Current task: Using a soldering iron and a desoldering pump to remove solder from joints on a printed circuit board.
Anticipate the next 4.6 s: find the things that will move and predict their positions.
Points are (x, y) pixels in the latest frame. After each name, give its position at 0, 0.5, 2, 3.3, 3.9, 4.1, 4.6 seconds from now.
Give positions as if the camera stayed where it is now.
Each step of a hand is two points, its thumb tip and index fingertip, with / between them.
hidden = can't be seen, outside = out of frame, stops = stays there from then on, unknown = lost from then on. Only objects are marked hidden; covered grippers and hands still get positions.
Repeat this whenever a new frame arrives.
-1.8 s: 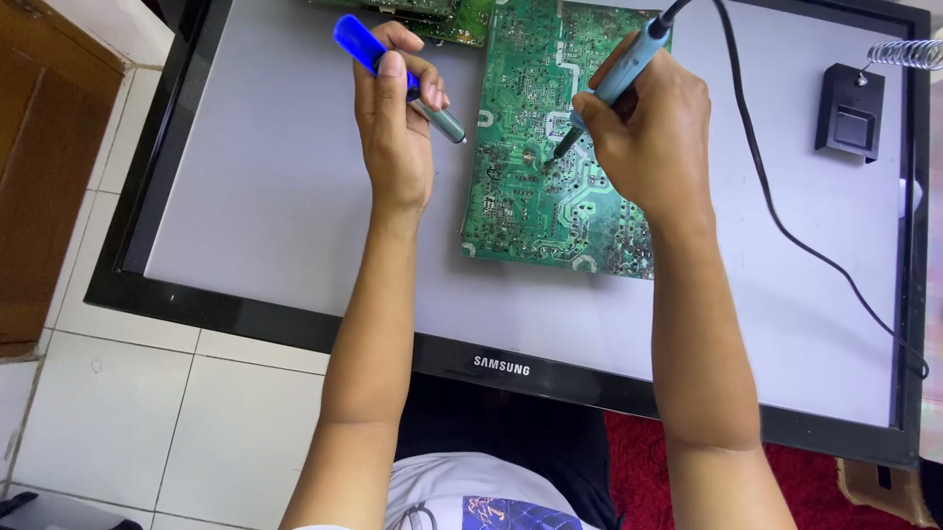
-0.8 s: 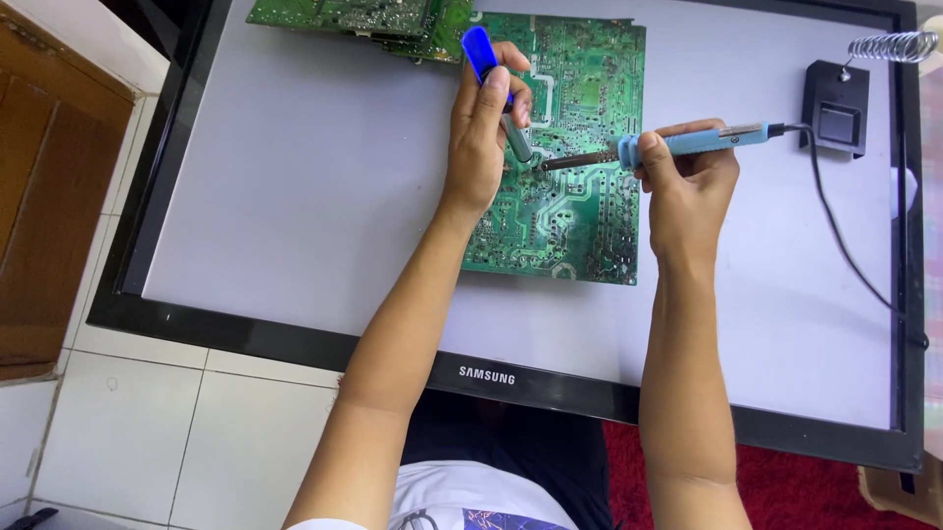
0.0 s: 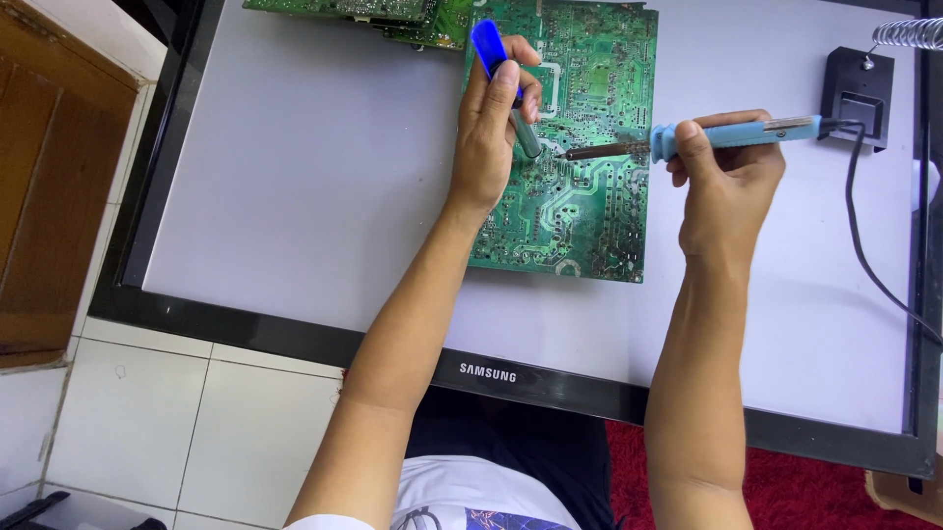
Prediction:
light blue soldering iron: (701, 138) (742, 135) (638, 154) (653, 95) (660, 128) (662, 132) (672, 129)
blue and silver desoldering pump: (510, 94) (514, 88) (409, 118) (410, 92) (465, 92) (476, 92) (493, 92)
left hand: (508, 69)/(536, 66) (548, 90)/(550, 66) (407, 98)/(432, 93) (398, 62)/(429, 55) (455, 60)/(488, 51) (468, 60)/(501, 56) (487, 63)/(519, 61)
right hand: (685, 123)/(700, 135) (737, 115)/(750, 132) (610, 160)/(627, 145) (623, 87)/(646, 88) (627, 115)/(642, 122) (635, 118)/(648, 127) (649, 116)/(659, 125)

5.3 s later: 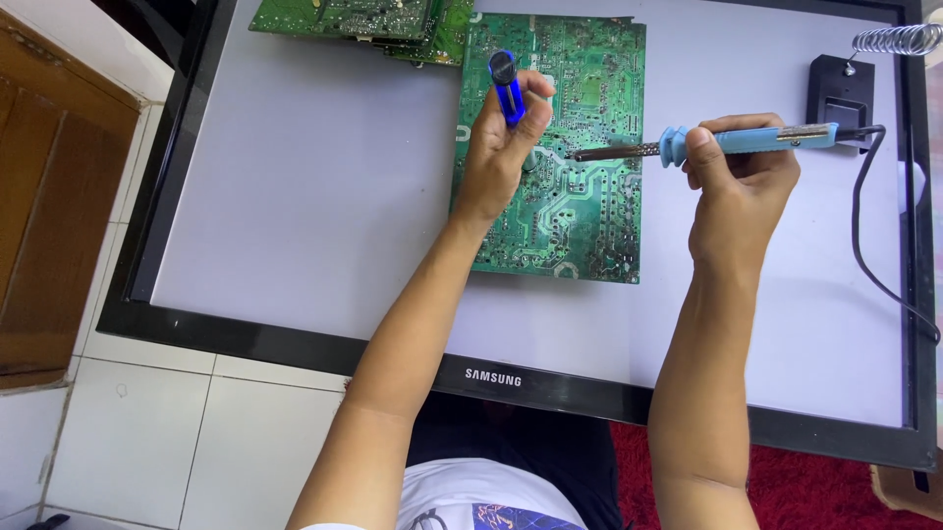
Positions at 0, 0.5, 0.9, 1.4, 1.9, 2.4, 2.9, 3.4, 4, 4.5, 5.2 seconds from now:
light blue soldering iron: (710, 143) (670, 143) (655, 144) (654, 145) (618, 145) (597, 125) (577, 127) (638, 146) (634, 155) (641, 141) (641, 140)
blue and silver desoldering pump: (514, 113) (387, 139) (411, 141) (409, 138) (401, 143) (398, 143) (399, 111) (425, 112) (445, 104) (476, 111) (461, 112)
left hand: (541, 109)/(551, 93) (340, 108)/(398, 143) (404, 116)/(429, 131) (413, 123)/(431, 117) (399, 124)/(415, 126) (396, 126)/(413, 126) (391, 88)/(412, 88) (410, 88)/(430, 89) (433, 80)/(454, 84) (457, 82)/(490, 97) (459, 97)/(474, 80)
right hand: (693, 128)/(709, 138) (650, 133)/(667, 138) (634, 132)/(649, 141) (636, 133)/(654, 143) (582, 145)/(602, 142) (558, 133)/(577, 133) (550, 147)/(556, 144) (605, 150)/(621, 144) (607, 160)/(619, 153) (609, 137)/(624, 136) (611, 137)/(625, 134)

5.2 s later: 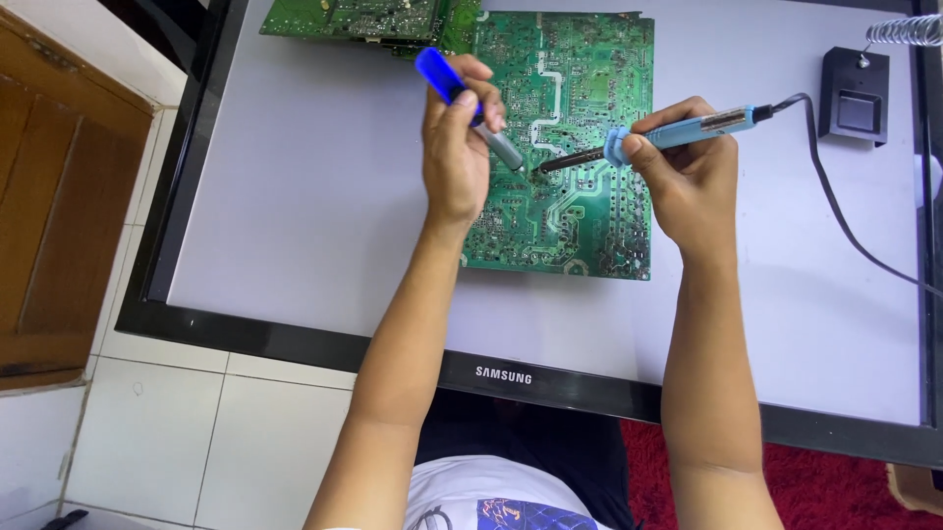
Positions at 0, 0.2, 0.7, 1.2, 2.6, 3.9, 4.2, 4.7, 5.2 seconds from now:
light blue soldering iron: (654, 138) (660, 139) (707, 132) (680, 137) stops
blue and silver desoldering pump: (473, 112) (489, 110) (523, 111) (395, 117) (417, 144) (411, 136) (385, 142) (420, 130) (418, 131)
left hand: (471, 97)/(486, 80) (490, 96)/(508, 83) (528, 105)/(552, 78) (424, 105)/(403, 80) (415, 129)/(435, 135) (399, 115)/(408, 122) (292, 139)/(387, 153) (416, 112)/(437, 100) (410, 114)/(432, 121)
right hand: (624, 136)/(638, 132) (629, 137)/(642, 135) (687, 118)/(701, 124) (658, 128)/(671, 130) (648, 126)/(663, 132) (655, 126)/(671, 130) stops

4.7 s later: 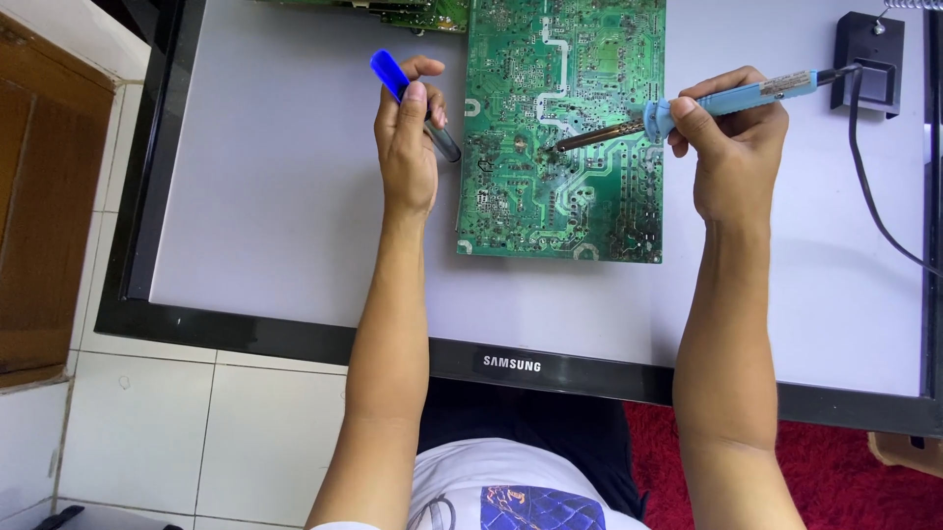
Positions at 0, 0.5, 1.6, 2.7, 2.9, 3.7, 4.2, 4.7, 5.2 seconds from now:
light blue soldering iron: (693, 110) (694, 108) (691, 109) (622, 64) (665, 72) (688, 119) (689, 120) (726, 122) (750, 119)
blue and silver desoldering pump: (418, 107) (416, 109) (416, 108) (440, 93) (449, 98) (500, 99) (487, 98) (512, 103) (520, 94)
left hand: (414, 87)/(436, 73) (407, 90)/(431, 97) (411, 88)/(432, 96) (426, 72)/(449, 79) (438, 76)/(459, 86) (494, 76)/(516, 84) (478, 74)/(499, 84) (508, 79)/(531, 88) (556, 88)/(558, 78)
right hand: (674, 98)/(689, 106) (676, 97)/(691, 103) (674, 99)/(687, 105) (592, 74)/(616, 68) (634, 74)/(655, 68) (667, 111)/(677, 116) (666, 109)/(677, 115) (700, 107)/(714, 115) (733, 108)/(746, 116)

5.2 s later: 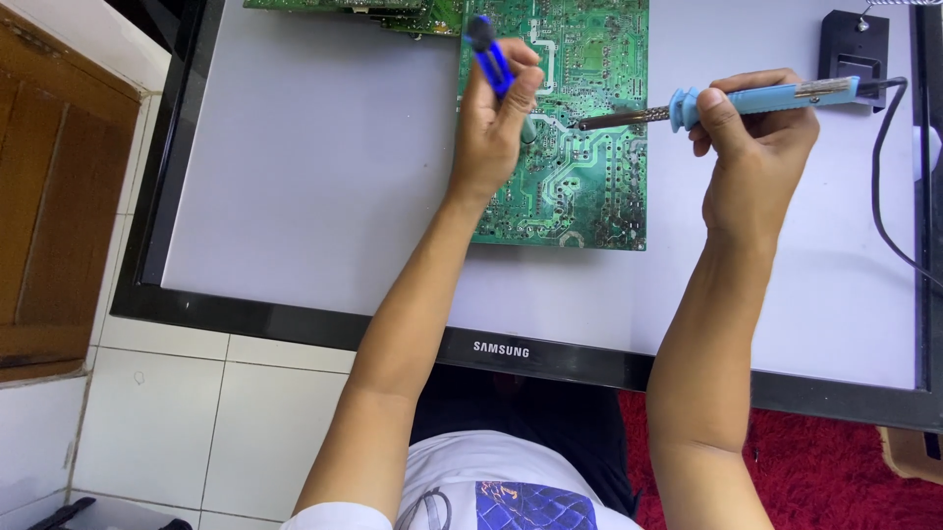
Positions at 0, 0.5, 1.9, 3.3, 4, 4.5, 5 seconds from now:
light blue soldering iron: (722, 103) (671, 112) (608, 66) (676, 135) stops
blue and silver desoldering pump: (502, 82) (393, 124) (381, 95) (457, 92) (449, 98) (433, 101) (444, 102)
left hand: (536, 76)/(538, 67) (342, 100)/(407, 128) (365, 74)/(390, 56) (445, 68)/(468, 55) (433, 75)/(456, 62) (413, 79)/(437, 68) (424, 80)/(448, 69)
right hand: (705, 93)/(718, 100) (651, 101)/(664, 106) (580, 70)/(602, 67) (659, 131)/(673, 130) (665, 125)/(677, 123) (665, 122)/(675, 125) (672, 115)/(682, 127)

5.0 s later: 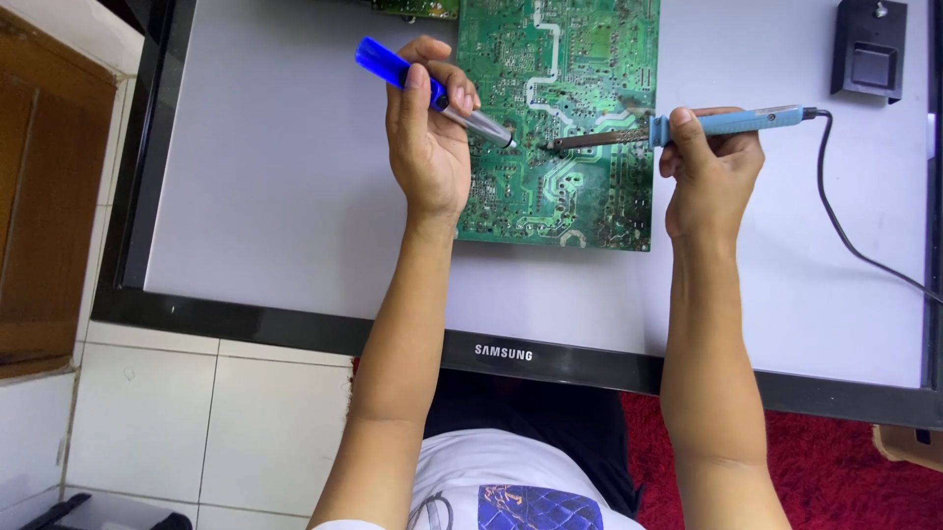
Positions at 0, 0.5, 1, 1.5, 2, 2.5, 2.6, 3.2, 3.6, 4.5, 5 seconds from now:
light blue soldering iron: (684, 128) (685, 127) (688, 130) (740, 130) (694, 131) (694, 131) (694, 131) (685, 86) (685, 110) (694, 132) (720, 133)
blue and silver desoldering pump: (438, 96) (475, 84) (493, 84) (504, 82) (373, 129) (399, 117) (401, 117) (394, 120) (389, 123) (508, 88) (539, 91)
left hand: (416, 73)/(442, 60) (464, 59)/(492, 44) (485, 58)/(514, 45) (537, 73)/(535, 49) (301, 113)/(387, 135) (392, 100)/(421, 99) (398, 100)/(424, 95) (382, 102)/(408, 111) (375, 104)/(397, 110) (503, 60)/(529, 68) (547, 86)/(568, 74)
right hand: (680, 109)/(690, 122) (670, 110)/(681, 122) (669, 114)/(681, 126) (732, 109)/(741, 125) (679, 115)/(689, 126) (679, 115)/(692, 126) (676, 118)/(691, 125) (652, 67)/(675, 85) (654, 93)/(673, 100) (682, 119)/(691, 124) (709, 114)/(716, 126)

